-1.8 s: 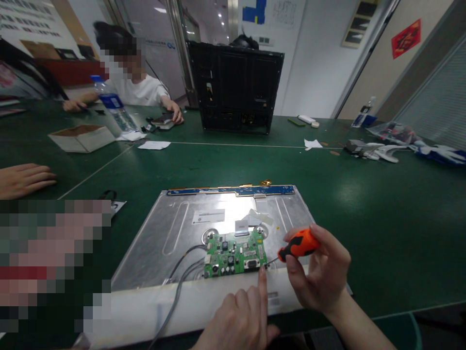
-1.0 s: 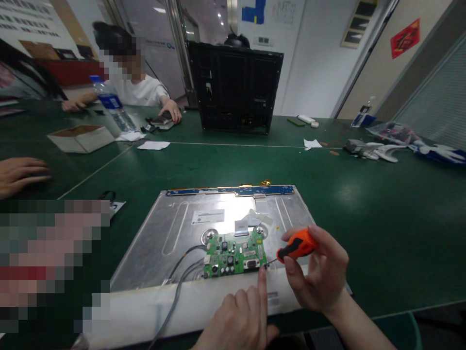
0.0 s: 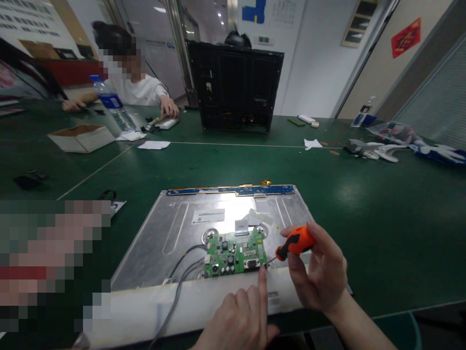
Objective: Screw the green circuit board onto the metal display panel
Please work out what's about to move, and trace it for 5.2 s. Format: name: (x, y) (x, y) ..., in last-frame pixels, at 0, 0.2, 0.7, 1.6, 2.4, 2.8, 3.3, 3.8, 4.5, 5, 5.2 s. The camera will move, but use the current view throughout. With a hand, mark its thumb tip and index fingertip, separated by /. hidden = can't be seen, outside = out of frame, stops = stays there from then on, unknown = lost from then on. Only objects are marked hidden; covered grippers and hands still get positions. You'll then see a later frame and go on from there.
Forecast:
right hand: (290, 258)/(310, 227) (287, 253)/(310, 231) (287, 258)/(308, 226) (290, 260)/(311, 231) (288, 258)/(309, 231) (287, 255)/(315, 237) (288, 256)/(310, 231) (288, 258)/(306, 232) (287, 258)/(310, 240) (288, 256)/(313, 236) (289, 255)/(314, 237)

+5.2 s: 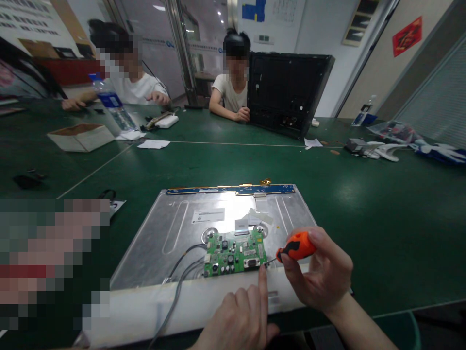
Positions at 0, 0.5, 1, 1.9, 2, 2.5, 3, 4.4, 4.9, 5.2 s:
right hand: (289, 254)/(314, 236) (284, 252)/(316, 238) (285, 250)/(310, 232) (287, 250)/(308, 229) (288, 251)/(315, 228) (286, 250)/(320, 235) (287, 257)/(312, 230) (288, 251)/(314, 228) (285, 249)/(315, 228) (286, 250)/(309, 224)

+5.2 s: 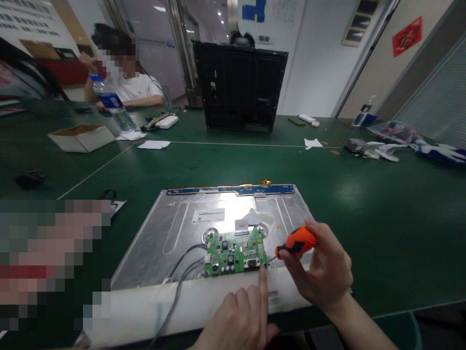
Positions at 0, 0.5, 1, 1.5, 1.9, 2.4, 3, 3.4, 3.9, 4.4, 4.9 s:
orange and black screwdriver: (295, 243) (300, 247) (297, 244) (303, 251) (297, 240) (298, 244) (297, 243) (294, 240) (298, 245) stops
left hand: (279, 319)/(263, 273) (280, 319)/(263, 272) (281, 318)/(262, 276) (280, 320)/(263, 274) (279, 320)/(262, 274) (279, 317)/(263, 275) (279, 318)/(263, 275) (278, 319)/(261, 275) (276, 323)/(263, 273) (262, 263)/(266, 257) (262, 264)/(269, 259)
right hand: (286, 250)/(309, 224) (286, 254)/(320, 233) (286, 249)/(309, 228) (285, 253)/(315, 234) (285, 248)/(315, 220) (285, 250)/(312, 228) (285, 253)/(311, 230) (285, 248)/(308, 224) (284, 251)/(313, 230) (289, 255)/(319, 228) (288, 255)/(318, 231)

